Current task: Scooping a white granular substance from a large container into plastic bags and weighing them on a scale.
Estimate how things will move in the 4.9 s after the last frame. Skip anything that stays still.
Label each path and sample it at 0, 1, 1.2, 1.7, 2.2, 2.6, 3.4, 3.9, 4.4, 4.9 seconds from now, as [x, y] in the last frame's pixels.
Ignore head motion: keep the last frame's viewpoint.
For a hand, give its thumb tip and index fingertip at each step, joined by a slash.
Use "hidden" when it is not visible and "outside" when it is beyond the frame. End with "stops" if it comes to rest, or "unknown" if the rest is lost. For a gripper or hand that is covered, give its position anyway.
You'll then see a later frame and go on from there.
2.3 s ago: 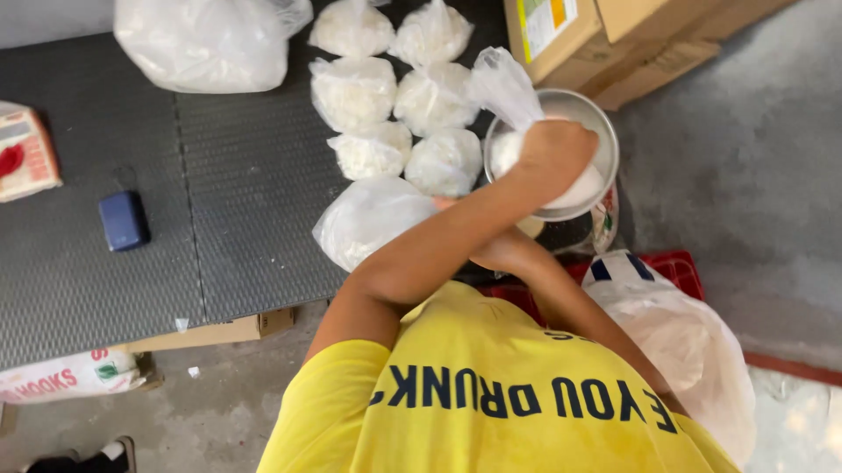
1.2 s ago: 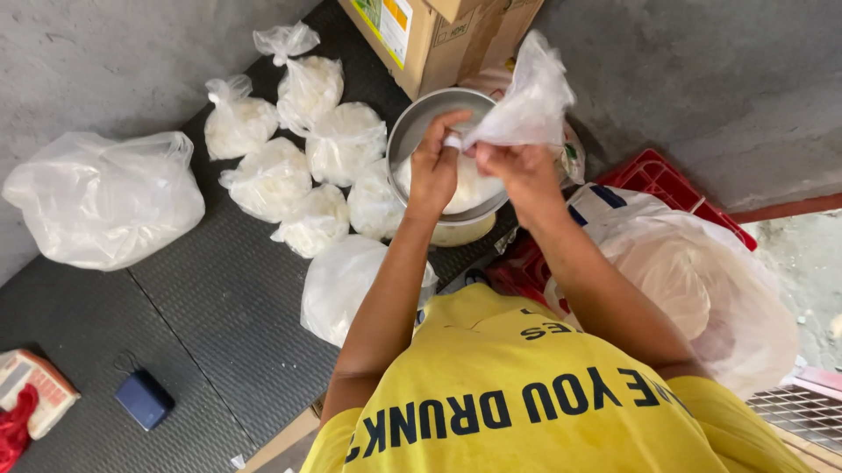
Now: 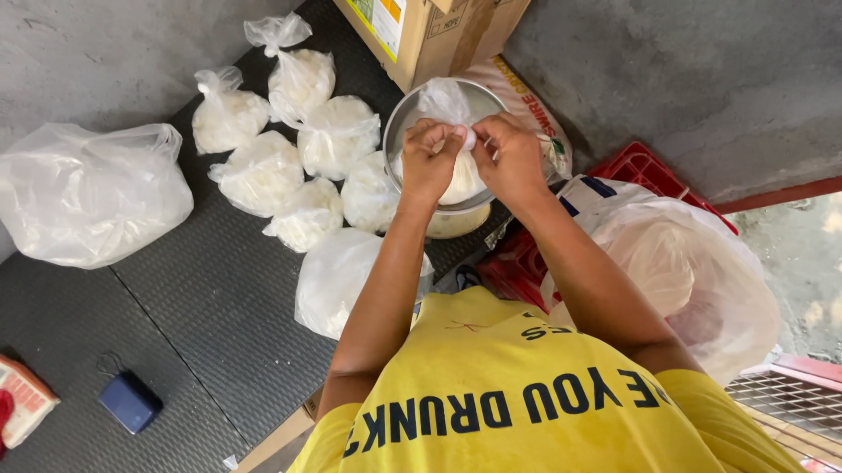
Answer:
small filled bag of white granules: [455, 168] [458, 154] [450, 152] [434, 138] [328, 214] [246, 232] [231, 217] [236, 212] [242, 216] [253, 256]
left hand: [463, 134]/[461, 141] [466, 126]/[459, 118] [458, 122]/[453, 119] [448, 106]/[444, 101] [307, 178]/[302, 172] [228, 208]/[225, 202] [229, 213]/[227, 197] [237, 205]/[236, 188] [265, 198]/[265, 180] [270, 201]/[242, 173]
right hand: [473, 143]/[474, 133] [470, 103]/[475, 110] [465, 117]/[469, 98] [459, 142]/[453, 101] [321, 229]/[319, 190] [236, 255]/[237, 213] [239, 259]/[239, 212] [239, 252]/[242, 196] [259, 243]/[263, 187] [245, 238]/[236, 188]

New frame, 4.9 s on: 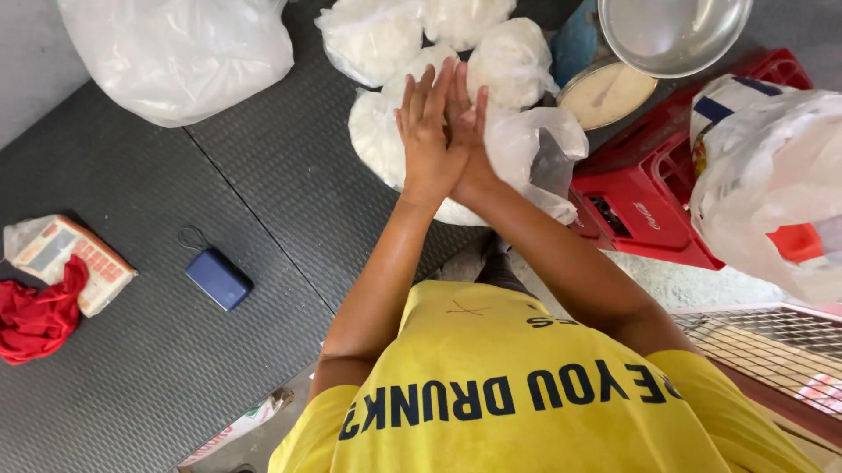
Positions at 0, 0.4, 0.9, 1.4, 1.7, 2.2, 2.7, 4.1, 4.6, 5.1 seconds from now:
clear plastic bag with handles: hidden hidden hidden [532, 184] [487, 181] [526, 209] [616, 234] [596, 219] [473, 228] [452, 240]
crumpled bunch of clear plastic bags: [510, 158] [510, 158] [516, 183] [578, 191] [508, 191] [576, 189] [729, 260] outside [693, 229] [506, 234]
left hand: [465, 113]/[446, 70] [561, 188]/[570, 178] [501, 218]/[510, 142] [509, 181]/[499, 164] [458, 193]/[446, 185] [476, 203]/[496, 209] [575, 239]/[612, 199] [525, 233]/[524, 224] [418, 275]/[406, 272] [394, 277]/[384, 271]
right hand: [413, 150]/[426, 87] [553, 171]/[559, 164] [567, 191]/[573, 184] [626, 231]/[655, 171] [632, 265]/[645, 208] [626, 288]/[730, 198] [753, 230]/[729, 212] outside [713, 246]/[719, 234] [486, 217]/[481, 207]

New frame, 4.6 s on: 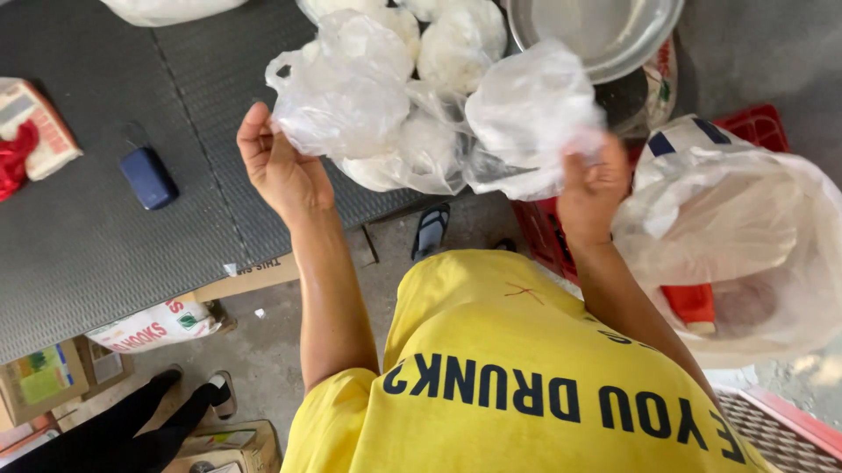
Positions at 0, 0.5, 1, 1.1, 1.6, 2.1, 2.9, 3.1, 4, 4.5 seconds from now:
clear plastic bag with handles: [339, 95] [312, 100] [388, 105] [411, 108] [682, 255] [782, 261] [768, 243] [770, 224] [698, 48] [696, 33]
crumpled bunch of clear plastic bags: [533, 116] [423, 160] [429, 179] [417, 170] stops
left hand: [282, 128]/[262, 113] [266, 133]/[249, 116] [348, 120]/[340, 101] [366, 119]/[357, 98] [611, 186]/[632, 156] [667, 193]/[673, 187] [630, 209]/[640, 187] [638, 152]/[653, 131] [564, 42]/outside [566, 52]/outside
right hand: [570, 154]/[574, 140] [405, 142]/[405, 135] [433, 136]/[433, 113] [473, 118]/[463, 103] [679, 242]/[683, 226] [813, 403]/[834, 389] outside/[840, 238] [812, 271]/[836, 226] [776, 84]/[763, 74] [638, 86]/[659, 35]

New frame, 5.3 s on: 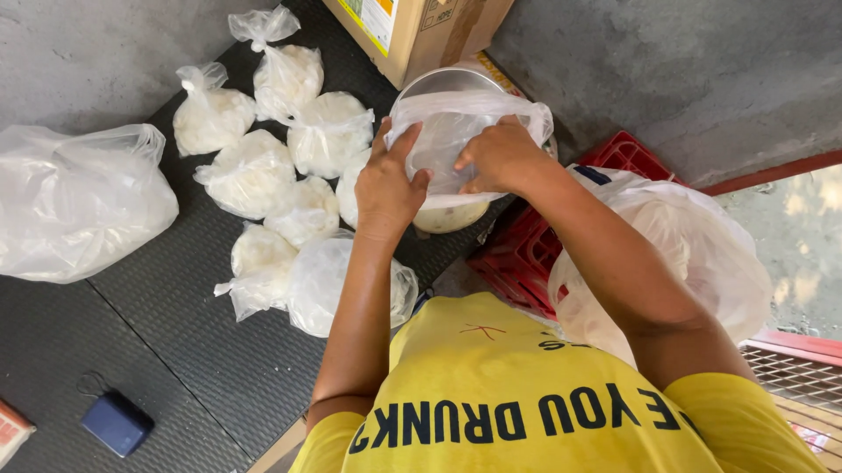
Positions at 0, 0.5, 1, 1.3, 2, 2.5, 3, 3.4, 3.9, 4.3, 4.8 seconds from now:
clear plastic bag with handles: [460, 142] [526, 153] [737, 227] stops
red plastic scoop: [692, 342] [692, 342] [692, 342] [714, 347] [706, 298] [653, 310] [664, 304] [674, 298] [704, 363] [704, 363] [673, 301]
large translucent sack liner: [671, 265] [671, 265] [671, 265] [712, 318] [685, 306] [647, 290] [667, 317] [656, 304] [625, 338] [658, 299] [676, 312]
left hand: [424, 176]/[415, 124] [480, 200]/[485, 149] [722, 311]/[745, 268] [714, 359]/[742, 267] [661, 298]/[688, 230] [684, 228]/[709, 213] [733, 301]/[746, 294] [714, 260]/[732, 244] [668, 346]/[686, 305] [667, 249]/[690, 230] [703, 271]/[722, 250]
right hand: [467, 199]/[460, 170] [500, 197]/[490, 186] outside [719, 355]/[735, 337] [720, 312]/[738, 309] [672, 341]/[684, 334] [668, 316]/[682, 320] [675, 311]/[691, 308] [749, 335]/[765, 338] outside [639, 323]/[665, 304]

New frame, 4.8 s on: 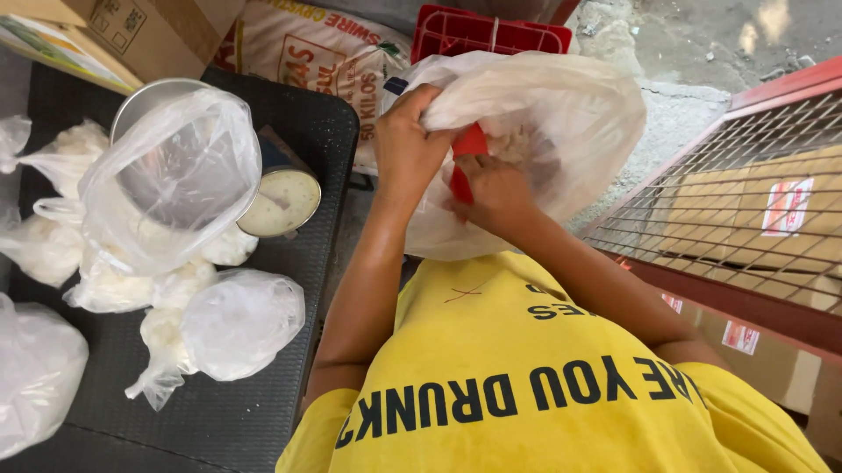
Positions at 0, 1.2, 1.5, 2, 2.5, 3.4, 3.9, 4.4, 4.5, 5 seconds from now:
clear plastic bag with handles: [171, 177] [171, 177] [171, 177] [171, 177] [171, 177] [142, 184] [168, 167] [179, 152] [184, 147] [220, 153]
red plastic scoop: [467, 158] [529, 165] [530, 164] [538, 193] [446, 161] [133, 153] [137, 157] [155, 144] [173, 141] [546, 121]
large translucent sack liner: [520, 147] [547, 168] [550, 165] [511, 156] stops
left hand: [447, 122]/[444, 92] [501, 120]/[507, 81] [519, 161]/[536, 80] [446, 151]/[461, 119] [217, 200]/[216, 169] [134, 224]/[90, 175] [145, 210]/[83, 169] [149, 212]/[80, 180] [146, 210]/[71, 179] [356, 155]/[365, 130]
right hand: [448, 199]/[459, 167] [533, 178]/[548, 167] [535, 176]/[551, 166] [563, 221]/[582, 217] [488, 187]/[502, 180] [149, 142]/[157, 144] [153, 141]/[162, 144] [188, 150]/[195, 138] [210, 151]/[217, 129] [571, 165]/[584, 163]

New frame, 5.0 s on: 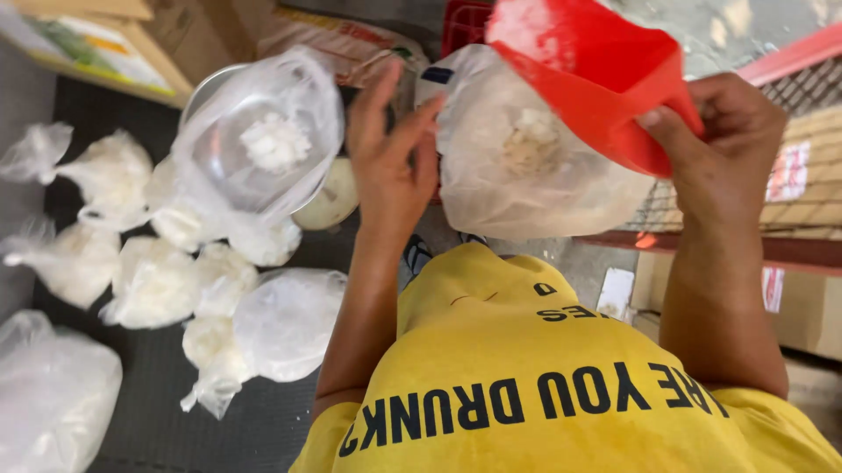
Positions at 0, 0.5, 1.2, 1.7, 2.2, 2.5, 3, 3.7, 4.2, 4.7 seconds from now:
clear plastic bag with handles: [261, 138] [261, 138] [261, 138] [261, 138] [261, 138] [261, 138] [228, 154] [242, 164] [254, 165] [257, 150]
red plastic scoop: [603, 76] [576, 157] [554, 126] [559, 147] [568, 144] [432, 123] [253, 147] [229, 192] [215, 149] [240, 124]
left hand: [421, 125]/[433, 97] [497, 133]/[512, 85] [507, 134]/[520, 81] [497, 132]/[513, 85] [450, 133]/[449, 93] [287, 174]/[269, 142] [217, 234]/[171, 215] [215, 242]/[167, 205] [223, 238]/[175, 201] [233, 227]/[185, 191]
right hand: [640, 108]/[654, 104] [591, 172]/[607, 160] [558, 144]/[566, 138] [579, 163]/[592, 152] [603, 166]/[613, 161] [479, 129]/[496, 120] [279, 143]/[271, 115] [262, 177]/[262, 179] [249, 158]/[252, 156] [274, 130]/[282, 127]

